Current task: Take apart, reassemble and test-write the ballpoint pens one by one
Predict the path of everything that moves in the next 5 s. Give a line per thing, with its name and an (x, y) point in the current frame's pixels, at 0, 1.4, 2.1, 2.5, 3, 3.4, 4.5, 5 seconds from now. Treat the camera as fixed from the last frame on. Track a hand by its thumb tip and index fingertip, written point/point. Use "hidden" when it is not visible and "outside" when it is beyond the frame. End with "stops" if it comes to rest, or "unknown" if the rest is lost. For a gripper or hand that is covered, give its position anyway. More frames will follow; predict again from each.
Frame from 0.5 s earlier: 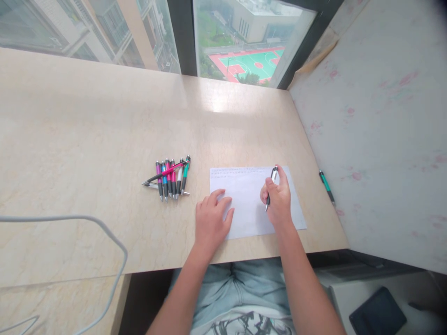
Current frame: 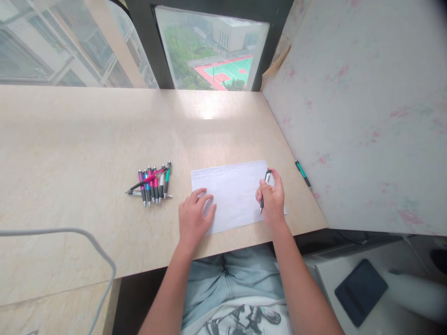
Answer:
white ballpoint pen with black grip: (265, 190) (289, 177) (297, 171) (297, 171) (297, 170) (301, 176) stops
pink ballpoint pen barrel: (152, 177) (152, 177) (152, 177) (152, 177) (152, 177) (152, 177) (149, 174) (200, 196)
black pen grip section with metal tip: (133, 188) (133, 188) (133, 188) (133, 188) (133, 188) (133, 188) hidden (214, 217)
left hand: (212, 205)/(212, 199) (211, 204)/(211, 198) (210, 204)/(211, 199) (210, 205)/(211, 199) (210, 204)/(212, 199) (209, 207)/(211, 201) (144, 181)/(149, 178) (207, 207)/(204, 197)
right hand: (262, 181)/(268, 170) (290, 182)/(292, 185) (300, 175)/(301, 177) (301, 175)/(302, 176) (302, 176)/(304, 176) (257, 192)/(254, 186) (254, 202)/(251, 196) (252, 202)/(247, 197)

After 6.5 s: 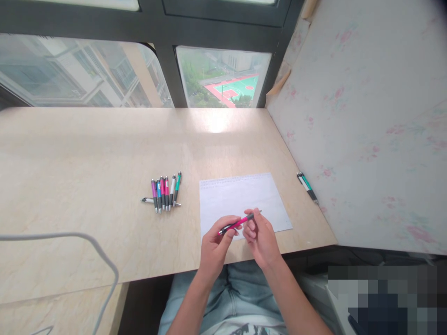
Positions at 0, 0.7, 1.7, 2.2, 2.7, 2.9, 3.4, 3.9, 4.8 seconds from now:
pink ballpoint pen barrel: (234, 225) (229, 220) (234, 237) (227, 222) (225, 221) (223, 221) stops
black pen grip section with metal tip: (251, 216) (252, 216) (248, 218) (249, 217) (245, 219) (247, 220) (246, 220) (243, 219) (240, 220)
left hand: (234, 231)/(237, 221) (231, 221)/(236, 219) (240, 237)/(246, 224) (227, 219)/(234, 219) (226, 218)/(231, 218) (225, 218)/(231, 217) (223, 217)/(230, 217) (221, 217)/(227, 217) (225, 219)/(228, 216)
right hand: (256, 209)/(247, 214) (251, 213)/(243, 219) (251, 211)/(243, 219) (250, 214)/(243, 217) (248, 215)/(246, 215) (246, 224)/(244, 214) (245, 224)/(244, 216) (242, 223)/(241, 212) (242, 219)/(240, 214)

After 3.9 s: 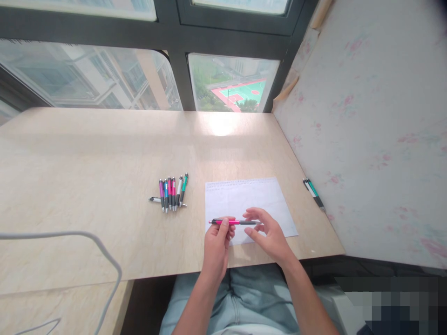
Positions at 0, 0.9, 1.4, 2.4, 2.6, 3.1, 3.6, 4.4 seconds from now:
right hand: (248, 226)/(247, 215) (248, 222)/(246, 217) (251, 218)/(249, 222) (252, 218)/(250, 223) (252, 222)/(249, 221) (252, 221)/(248, 223) (249, 221)/(248, 224) (254, 219)/(249, 220)

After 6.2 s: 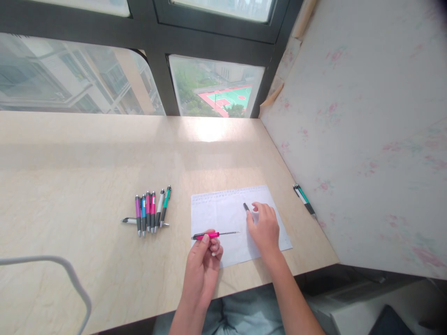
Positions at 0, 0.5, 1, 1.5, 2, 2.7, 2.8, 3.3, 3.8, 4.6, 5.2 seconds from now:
pink ballpoint pen barrel: (207, 235) (207, 234) (209, 235) (208, 234) (210, 236) (214, 239) (214, 241) (213, 239) (205, 236) (197, 233) (198, 233)
thin pen ink refill: (228, 234) (230, 231) (232, 233) (232, 232) (233, 234) (235, 243) (235, 243) (235, 241) (231, 235) (223, 231) (224, 231)
left hand: (209, 235)/(213, 233) (212, 234)/(213, 230) (213, 236)/(215, 231) (213, 236)/(215, 233) (214, 237)/(216, 232) (220, 239)/(221, 237) (222, 240)/(222, 236) (221, 240)/(220, 237) (213, 236)/(211, 233) (209, 232)/(206, 228) (209, 232)/(205, 229)
right hand: (252, 213)/(253, 207) (249, 211)/(251, 214) (249, 208)/(251, 209) (249, 209)/(250, 210) (251, 227)/(245, 218) (243, 247)/(237, 246) (243, 245)/(237, 246) (240, 243)/(236, 246) (247, 238)/(243, 240) (246, 208)/(242, 211) (245, 206)/(242, 210)

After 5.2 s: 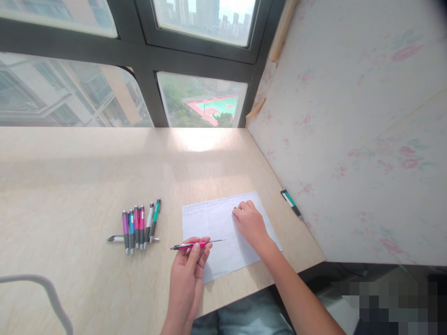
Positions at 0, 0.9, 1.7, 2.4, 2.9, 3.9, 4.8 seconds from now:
pink ballpoint pen barrel: (191, 246) (212, 248) (201, 251) (204, 248) (206, 243) (201, 246) (199, 249)
thin pen ink refill: (217, 241) (235, 254) (230, 219) (232, 221) (232, 221) (232, 221) (228, 213)
left hand: (201, 243)/(198, 241) (223, 247)/(219, 244) (209, 250)/(207, 246) (212, 247)/(211, 244) (212, 242)/(209, 239) (211, 244)/(202, 234) (209, 248)/(206, 241)
right hand: (236, 214)/(234, 219) (240, 253)/(235, 257) (237, 227)/(233, 226) (232, 237)/(229, 243) (223, 240)/(216, 246) (237, 232)/(234, 225) (226, 221)/(225, 223)

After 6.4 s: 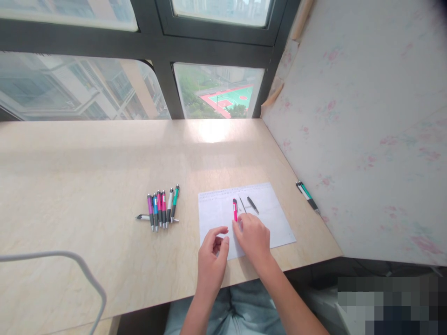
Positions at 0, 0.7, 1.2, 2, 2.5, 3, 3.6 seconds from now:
pink ballpoint pen barrel: (235, 210) (237, 210) (237, 210) (236, 209) (225, 212) (208, 217) (209, 217)
left hand: (227, 237)/(227, 231) (234, 256)/(231, 270) (235, 260)/(233, 274) (228, 225)/(229, 222) (227, 219)/(226, 216) (213, 218)/(211, 219) (214, 218)/(212, 215)
right hand: (237, 221)/(239, 223) (266, 240)/(271, 256) (267, 239)/(269, 252) (232, 216)/(239, 218) (232, 221)/(232, 220) (245, 208)/(243, 208) (243, 208)/(240, 211)

